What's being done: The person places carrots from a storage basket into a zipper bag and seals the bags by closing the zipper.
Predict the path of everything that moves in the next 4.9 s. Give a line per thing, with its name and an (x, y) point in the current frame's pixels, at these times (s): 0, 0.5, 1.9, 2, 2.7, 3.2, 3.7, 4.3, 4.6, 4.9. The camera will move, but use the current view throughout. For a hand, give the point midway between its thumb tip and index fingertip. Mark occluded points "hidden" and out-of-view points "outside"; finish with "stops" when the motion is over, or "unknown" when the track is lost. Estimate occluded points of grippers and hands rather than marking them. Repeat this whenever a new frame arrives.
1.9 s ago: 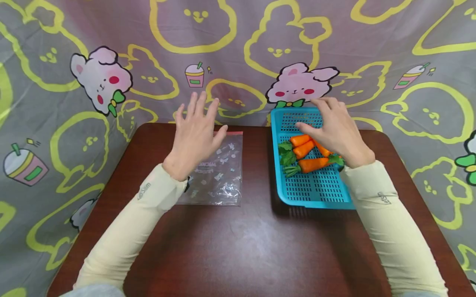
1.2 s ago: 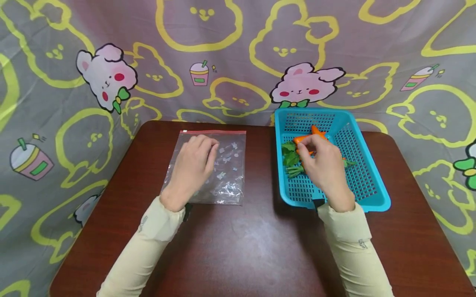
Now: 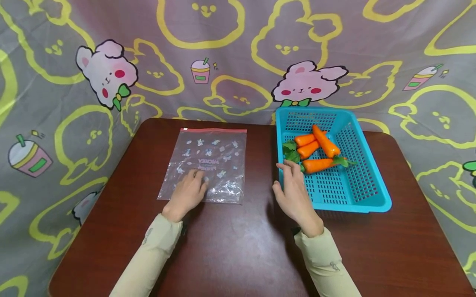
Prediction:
clear zipper bag with red seal: (207, 164) (207, 164) (207, 167) (208, 167) (212, 173) (216, 179) (218, 184) (221, 191) stops
left hand: (205, 179) (204, 181) (206, 186) (206, 187) (210, 195) (214, 201) (218, 208) (221, 216) stops

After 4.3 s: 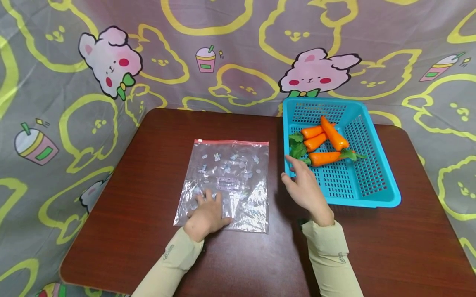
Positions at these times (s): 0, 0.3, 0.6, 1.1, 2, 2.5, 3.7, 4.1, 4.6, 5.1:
left hand: (226, 209) (226, 210) (223, 211) (206, 187) (195, 156) (196, 157) (196, 160) (193, 154) (197, 155) (197, 151)

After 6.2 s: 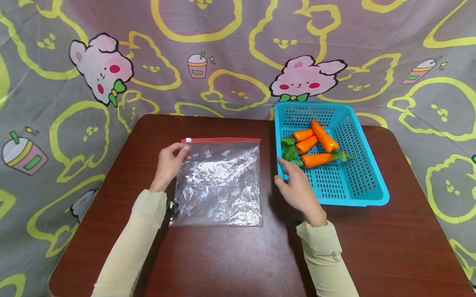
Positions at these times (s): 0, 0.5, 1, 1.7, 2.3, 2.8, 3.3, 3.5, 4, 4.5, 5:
clear zipper bag with red seal: (219, 182) (214, 178) (206, 191) (214, 200) (223, 196) (222, 193) (228, 184) (222, 179) (222, 177) (225, 175) (233, 182)
left hand: (188, 148) (179, 142) (178, 141) (202, 140) (224, 142) (227, 143) (238, 160) (250, 181) (241, 178) (237, 167) (231, 170)
right hand: (277, 166) (277, 167) (277, 167) (276, 166) (250, 176) (249, 185) (251, 176) (248, 173) (251, 173) (260, 168) (270, 169)

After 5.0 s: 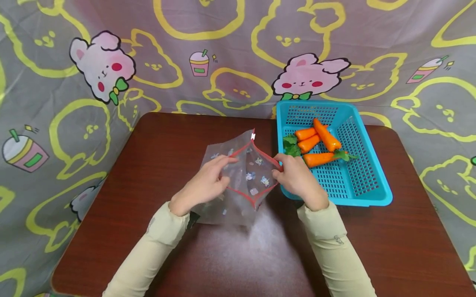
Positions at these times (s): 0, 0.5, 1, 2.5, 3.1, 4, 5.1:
left hand: (232, 169) (233, 181) (232, 176) (245, 172) stops
right hand: (272, 169) (274, 174) (276, 174) (288, 166) (311, 145) (309, 148) (309, 161)

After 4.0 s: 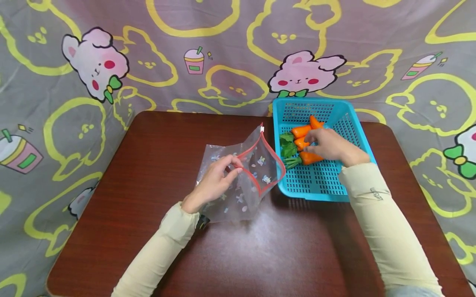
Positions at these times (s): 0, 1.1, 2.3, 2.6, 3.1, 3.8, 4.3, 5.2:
orange carrot with green top: (310, 157) (310, 157) (310, 156) (310, 155) (309, 155) (315, 150) (314, 146) (317, 145)
left hand: (241, 170) (242, 171) (245, 170) (245, 169) (244, 170) (247, 171) (248, 170) (251, 168)
right hand: (305, 146) (305, 159) (305, 159) (305, 160) (303, 159) (307, 151) (304, 146) (307, 135)

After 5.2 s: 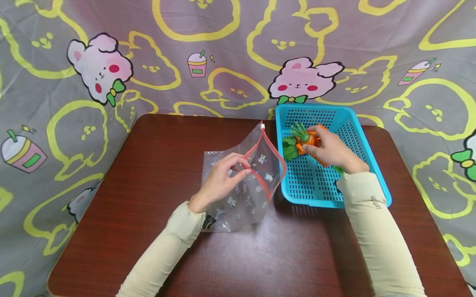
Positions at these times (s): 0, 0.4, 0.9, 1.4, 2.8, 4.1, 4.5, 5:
clear zipper bag with red seal: (242, 182) (244, 184) (244, 185) (244, 186) (245, 184) (246, 181) (249, 180) (256, 184)
orange carrot with green top: (312, 146) (312, 146) (314, 142) (319, 136) (316, 136) (286, 156) (283, 163) (256, 198)
right hand: (306, 139) (310, 135) (316, 129) (325, 119) (334, 116) (296, 140) (290, 144) (290, 146)

